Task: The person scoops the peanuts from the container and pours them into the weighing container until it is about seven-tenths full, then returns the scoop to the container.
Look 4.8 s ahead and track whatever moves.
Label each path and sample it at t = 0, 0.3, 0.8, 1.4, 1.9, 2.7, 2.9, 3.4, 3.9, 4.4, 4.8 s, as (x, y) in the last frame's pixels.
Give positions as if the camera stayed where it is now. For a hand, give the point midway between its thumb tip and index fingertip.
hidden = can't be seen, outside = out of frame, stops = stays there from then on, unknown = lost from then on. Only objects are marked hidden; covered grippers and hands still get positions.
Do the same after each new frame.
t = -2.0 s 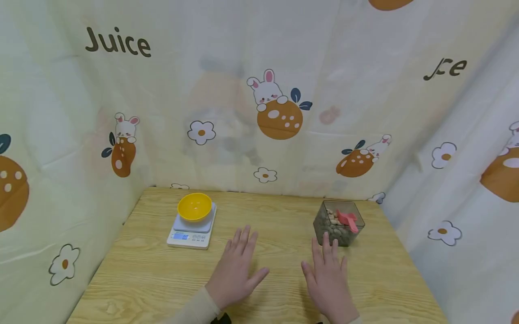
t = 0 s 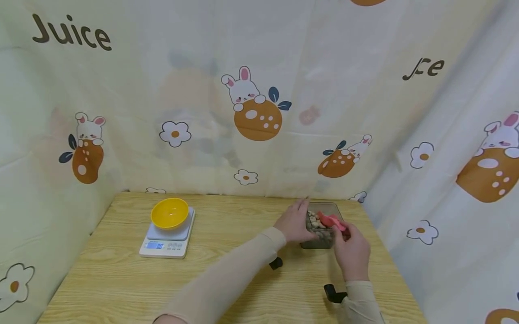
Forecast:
pink plastic scoop: (332, 221) (332, 222) (326, 223) (316, 230) (313, 235) (307, 244) (306, 245) (306, 244) (305, 247) (307, 247) (301, 248)
translucent gray peanut container: (321, 227) (321, 227) (314, 233) (304, 243) (299, 252) (296, 259) stops
left hand: (322, 215) (322, 215) (315, 220) (304, 229) (297, 239) (293, 245) stops
right hand: (344, 222) (345, 220) (343, 220) (334, 221) (335, 223) (327, 231) (330, 231) (331, 231) (326, 235) (332, 236) (320, 235)

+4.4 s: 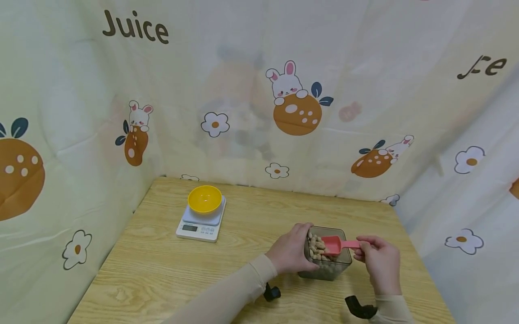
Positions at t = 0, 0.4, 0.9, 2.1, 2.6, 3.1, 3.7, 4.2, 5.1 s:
pink plastic scoop: (337, 245) (332, 245) (334, 245) (332, 245) (329, 243) (331, 245) (337, 243) (338, 237) (307, 218)
scoopful of peanuts: hidden hidden hidden hidden (320, 244) (319, 245) (324, 242) (323, 234) (297, 215)
left hand: (324, 242) (324, 242) (324, 242) (323, 242) (324, 242) (323, 242) (323, 242) (324, 241) (280, 217)
right hand: (364, 236) (352, 233) (360, 236) (358, 237) (353, 234) (355, 237) (367, 238) (370, 231) (341, 214)

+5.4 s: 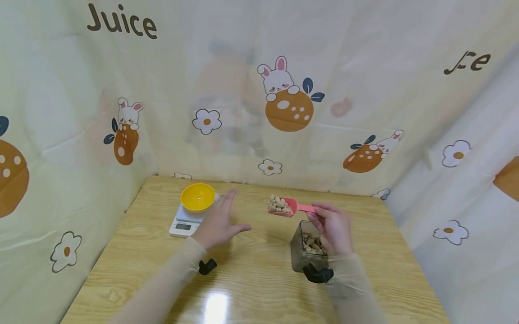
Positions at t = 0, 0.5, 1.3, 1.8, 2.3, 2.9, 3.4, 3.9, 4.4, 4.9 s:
pink plastic scoop: (289, 207) (265, 198) (233, 193) (221, 192) (217, 191) (216, 187) (216, 192) (221, 190) (248, 188) (296, 201)
scoopful of peanuts: (278, 204) (255, 195) (223, 190) (211, 190) (202, 196) (199, 200) stops
left hand: (253, 206) (223, 198) (205, 197) (205, 197) (205, 197) (205, 196) (205, 196) (210, 192) (226, 195) (250, 202)
right hand: (320, 202) (296, 194) (260, 189) (248, 186) (242, 184) (239, 181) (241, 184) (251, 184) (280, 186) (326, 202)

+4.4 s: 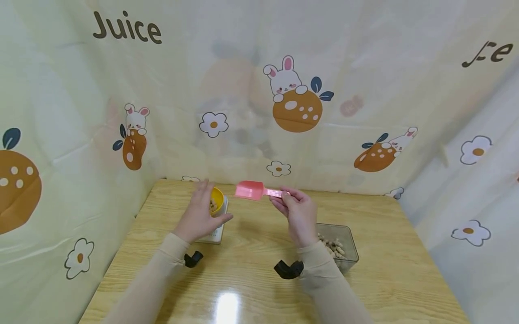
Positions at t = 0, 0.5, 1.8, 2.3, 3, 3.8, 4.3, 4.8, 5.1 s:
pink plastic scoop: (256, 191) (306, 204) (350, 241) (349, 243) (345, 248) (343, 246) (341, 247) (342, 245) (338, 245)
left hand: (235, 198) (258, 205) (326, 234) unknown
right hand: (289, 189) (337, 204) (379, 238) (369, 237) (365, 236) (367, 232) (364, 235) (369, 235) (361, 233)

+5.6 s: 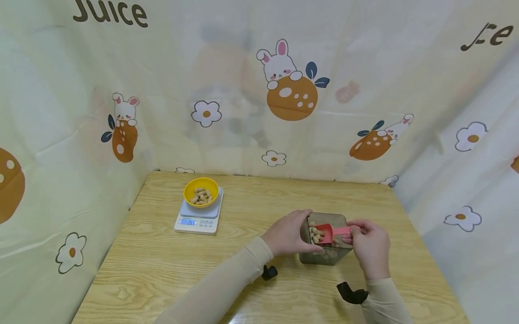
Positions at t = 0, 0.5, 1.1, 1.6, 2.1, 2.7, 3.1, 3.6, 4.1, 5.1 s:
pink plastic scoop: (331, 233) (330, 232) (328, 233) (325, 232) (330, 232) (335, 230) (338, 228) (338, 222) (323, 211) (290, 196)
scoopful of peanuts: hidden hidden (318, 233) (317, 232) (321, 232) (324, 229) (328, 226) (327, 220) (314, 209) (280, 195)
left hand: (324, 227) (324, 226) (324, 227) (324, 226) (324, 227) (324, 227) (324, 226) (324, 226) (310, 219) (255, 202)
right hand: (355, 222) (353, 221) (355, 222) (346, 222) (357, 222) (364, 224) (368, 223) (368, 216) (355, 205) (320, 191)

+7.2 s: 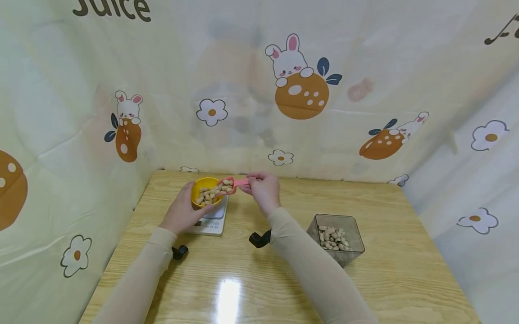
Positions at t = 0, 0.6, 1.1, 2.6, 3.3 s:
pink plastic scoop: (232, 185) (225, 183) (226, 184) (261, 191) (333, 214)
scoopful of peanuts: (225, 187) (208, 194) stops
left hand: (215, 192) (215, 192) (215, 192) (248, 197) (289, 214)
right hand: (256, 176) (248, 175) (248, 176) (294, 188) (367, 214)

